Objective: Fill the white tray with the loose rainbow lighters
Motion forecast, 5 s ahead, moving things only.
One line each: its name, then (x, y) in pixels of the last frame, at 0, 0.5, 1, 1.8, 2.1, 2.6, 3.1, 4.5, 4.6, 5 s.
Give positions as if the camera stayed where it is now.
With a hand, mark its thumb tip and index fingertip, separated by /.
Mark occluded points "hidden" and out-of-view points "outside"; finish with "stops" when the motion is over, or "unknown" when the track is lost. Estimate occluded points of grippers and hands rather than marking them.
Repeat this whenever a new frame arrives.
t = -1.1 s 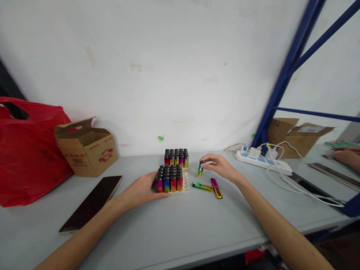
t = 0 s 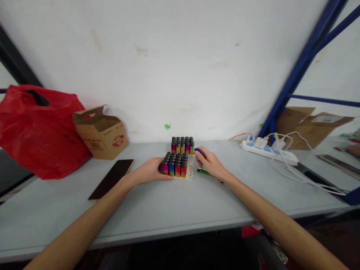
blue and gold lighter: (199, 152) (193, 160) (190, 159) (190, 159) (190, 159) (190, 159) (190, 159) hidden hidden hidden
green and gold lighter: (203, 171) (203, 171) (204, 170) (206, 154) (206, 155) (200, 159) (192, 164) stops
magenta and gold lighter: (220, 180) (220, 180) (220, 180) (220, 180) (220, 180) (220, 180) hidden (202, 152) (202, 153) (206, 154)
right hand: (195, 152)/(196, 159) (192, 157)/(196, 162) (199, 172)/(199, 165) (197, 150)/(207, 160) (199, 154)/(208, 161) (195, 155)/(201, 161) (189, 163)/(194, 166) (198, 149)/(201, 158) (196, 150)/(204, 160) (200, 151)/(206, 160)

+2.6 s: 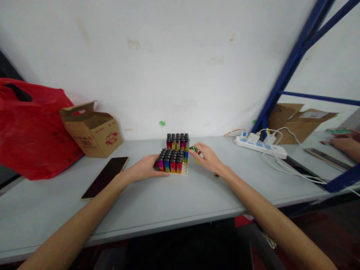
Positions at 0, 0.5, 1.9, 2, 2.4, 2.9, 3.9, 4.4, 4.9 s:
white tray of rainbow lighters: (173, 163) (173, 163) (173, 163) (173, 163) (173, 163) (173, 163) (174, 160) (177, 154) (179, 155)
green and gold lighter: (195, 154) (188, 160) (186, 158) (186, 158) (186, 158) (186, 158) hidden hidden hidden
magenta and gold lighter: (216, 174) hidden (197, 148) (197, 148) (201, 149) (192, 160) (188, 158) (194, 151) (194, 151)
left hand: (170, 175)/(168, 163) (169, 175)/(169, 161) (169, 175)/(169, 162) (169, 175)/(169, 161) (170, 175)/(169, 161) (170, 175)/(169, 162) (171, 172)/(167, 162) (177, 165)/(168, 161) (168, 145)/(164, 141)
right hand: (190, 151)/(196, 157) (185, 159)/(190, 162) (193, 145)/(196, 154) (192, 146)/(199, 156) (195, 147)/(201, 156) (189, 155)/(196, 161) (186, 164)/(192, 168) (192, 148)/(193, 154) unknown

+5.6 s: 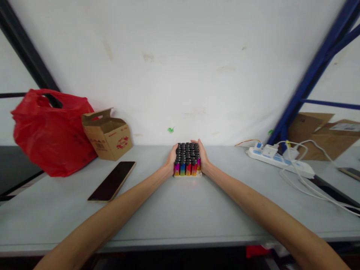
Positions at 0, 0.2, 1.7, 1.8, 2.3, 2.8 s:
left hand: (180, 144)/(187, 144) (182, 146)/(187, 146) (172, 143)/(178, 142) (164, 141)/(172, 141) (168, 143)/(173, 148) (172, 146)/(177, 151)
right hand: (199, 138)/(192, 142) (200, 139)/(194, 143) (203, 139)/(193, 143) (206, 139)/(196, 142) (207, 142)/(200, 146) (200, 144)/(199, 143)

